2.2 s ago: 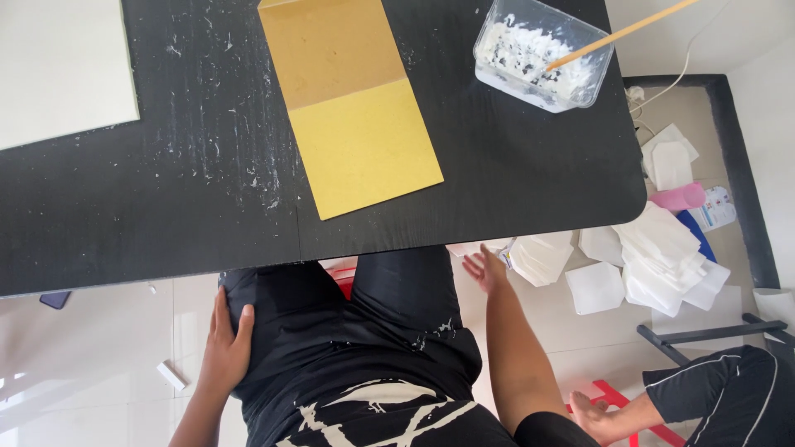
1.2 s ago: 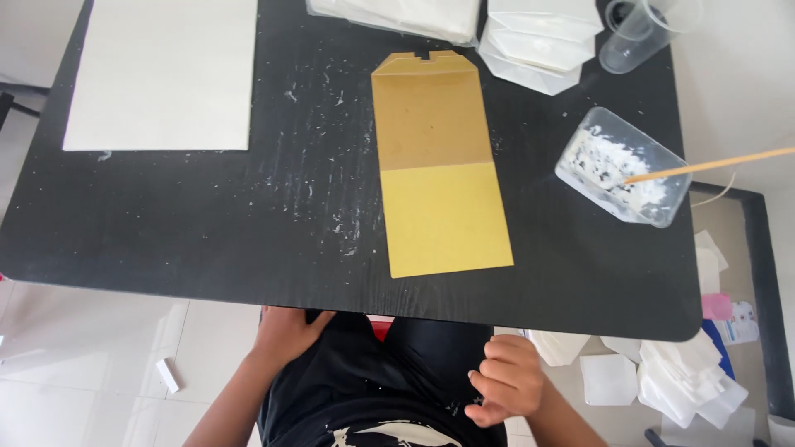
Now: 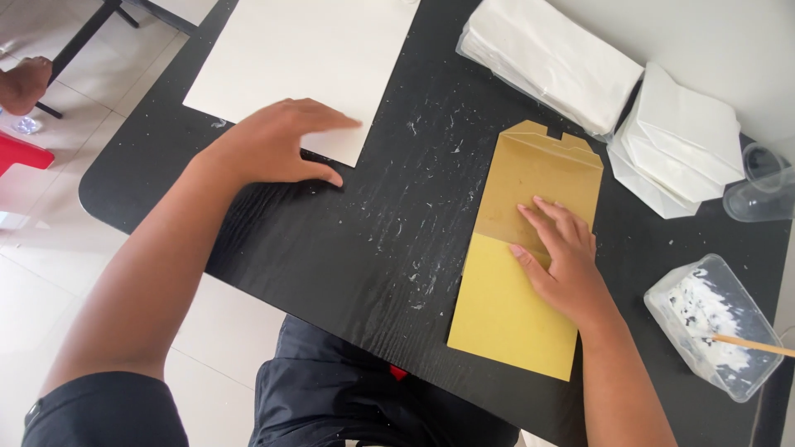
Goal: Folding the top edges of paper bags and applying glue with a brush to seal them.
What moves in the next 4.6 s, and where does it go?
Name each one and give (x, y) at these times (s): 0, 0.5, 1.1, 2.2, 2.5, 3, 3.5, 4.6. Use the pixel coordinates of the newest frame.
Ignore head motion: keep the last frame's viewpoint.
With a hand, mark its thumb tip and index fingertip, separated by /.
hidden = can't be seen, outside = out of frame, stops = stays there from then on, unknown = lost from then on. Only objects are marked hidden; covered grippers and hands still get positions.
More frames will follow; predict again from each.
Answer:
white paper sheet: (304, 56) (311, 49) (308, 54) (317, 72) (462, 130) (567, 228) (508, 303) (671, 193)
left hand: (342, 188)/(355, 126) (323, 120)/(338, 85) (312, 115)/(319, 114) (251, 132)/(260, 132) (347, 266)/(389, 248) (582, 184)/(654, 184) (632, 261)/(623, 272) (497, 128)/(503, 119)
right hand: (514, 249)/(518, 210) (482, 220)/(484, 199) outside (376, 73)/(383, 75) (462, 180)/(470, 169) (650, 246)/(605, 259) (587, 250)/(563, 241) outside

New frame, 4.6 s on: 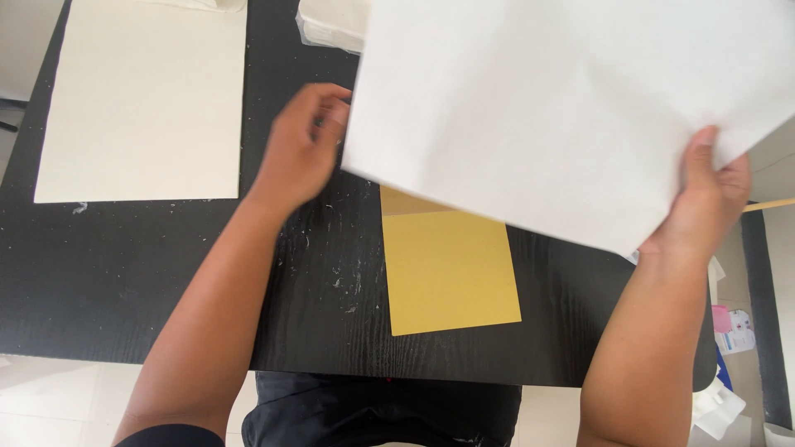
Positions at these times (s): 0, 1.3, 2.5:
yellow and brown cardboard template: (441, 221) (336, 295) (413, 246)
white paper sheet: (553, 106) (538, 96) (407, 166)
left hand: (341, 110)/(348, 97) (287, 140)/(283, 129) (369, 140)/(375, 153)
right hand: (704, 127)/(710, 106) (638, 135)/(655, 111) (482, 180)/(481, 148)

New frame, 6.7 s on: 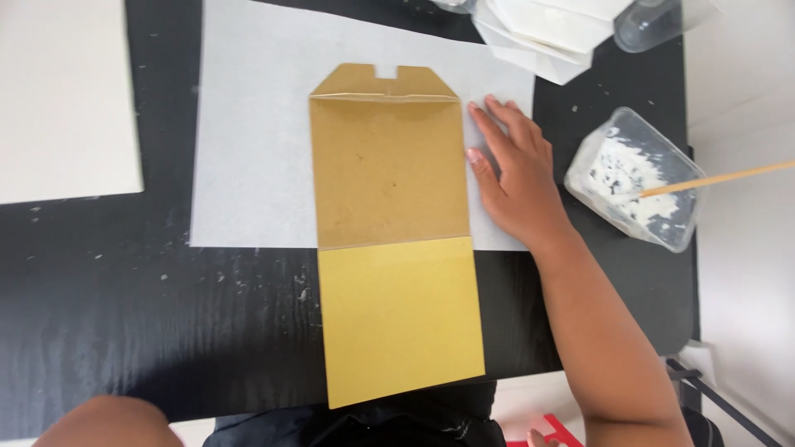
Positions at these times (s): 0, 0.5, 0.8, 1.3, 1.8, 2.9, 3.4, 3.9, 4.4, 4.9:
yellow and brown cardboard template: (395, 233) (395, 233) (395, 233) (397, 231) (383, 246) stops
right hand: (473, 151)/(469, 108) (473, 154)/(468, 112) (475, 158)/(476, 115) (476, 151)/(474, 113) (477, 155)/(473, 116) (459, 164)/(473, 109) (460, 164)/(471, 108) (460, 163)/(470, 108) (461, 163)/(471, 108) (479, 151)/(501, 106)

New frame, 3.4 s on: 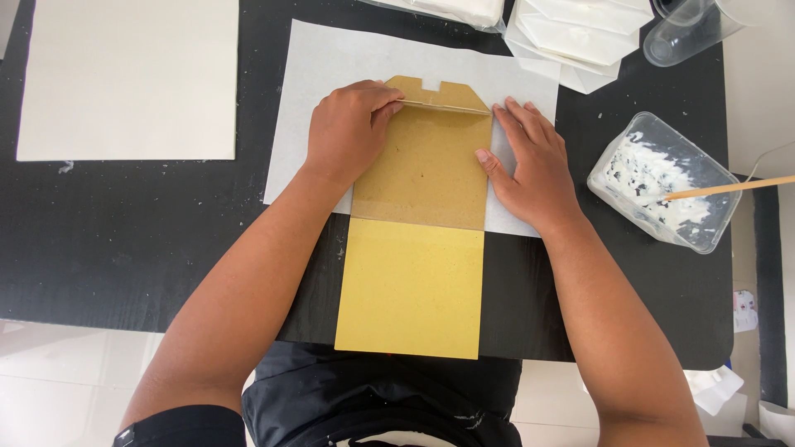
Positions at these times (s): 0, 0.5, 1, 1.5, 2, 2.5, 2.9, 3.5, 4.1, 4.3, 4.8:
white paper sheet: (414, 129) (414, 129) (414, 129) (414, 129) (414, 129) (406, 129) (387, 125) stops
left hand: (392, 102)/(402, 101) (391, 103)/(400, 108) (399, 107)/(397, 93) (429, 156)/(425, 115) (430, 155)/(425, 111) (428, 156)/(423, 111) (414, 141)/(417, 104) (430, 165)/(426, 116) (431, 176)/(425, 114) stops
right hand: (483, 152)/(495, 108) (483, 152)/(495, 108) (483, 152)/(496, 108) (500, 142)/(523, 107) (526, 142)/(565, 102) (535, 147)/(551, 86) (442, 149)/(431, 96) (451, 131)/(443, 105) (467, 100)/(483, 74) (485, 91)/(500, 62) (478, 95)/(485, 67)

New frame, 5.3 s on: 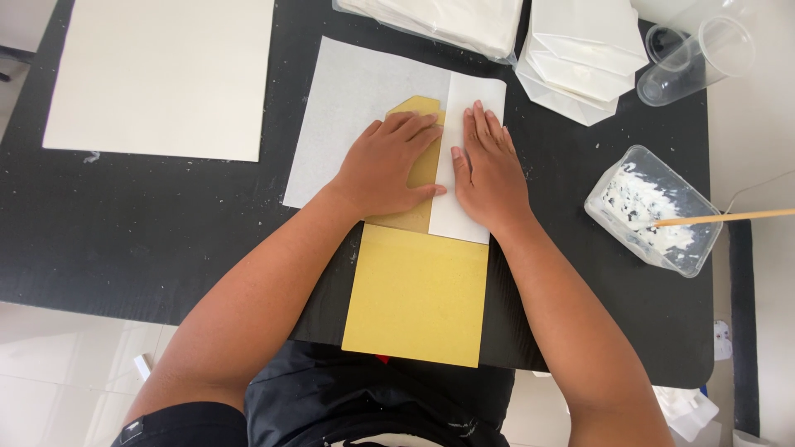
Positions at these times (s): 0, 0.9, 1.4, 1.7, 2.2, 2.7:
white paper sheet: (404, 142) (410, 148) (410, 142) (412, 145) (431, 152) (442, 151)
left hand: (440, 186)/(437, 133) (367, 125)/(357, 95) (367, 111)/(344, 52) (336, 113)/(312, 103) (420, 127)/(414, 136) (446, 153)/(442, 165)

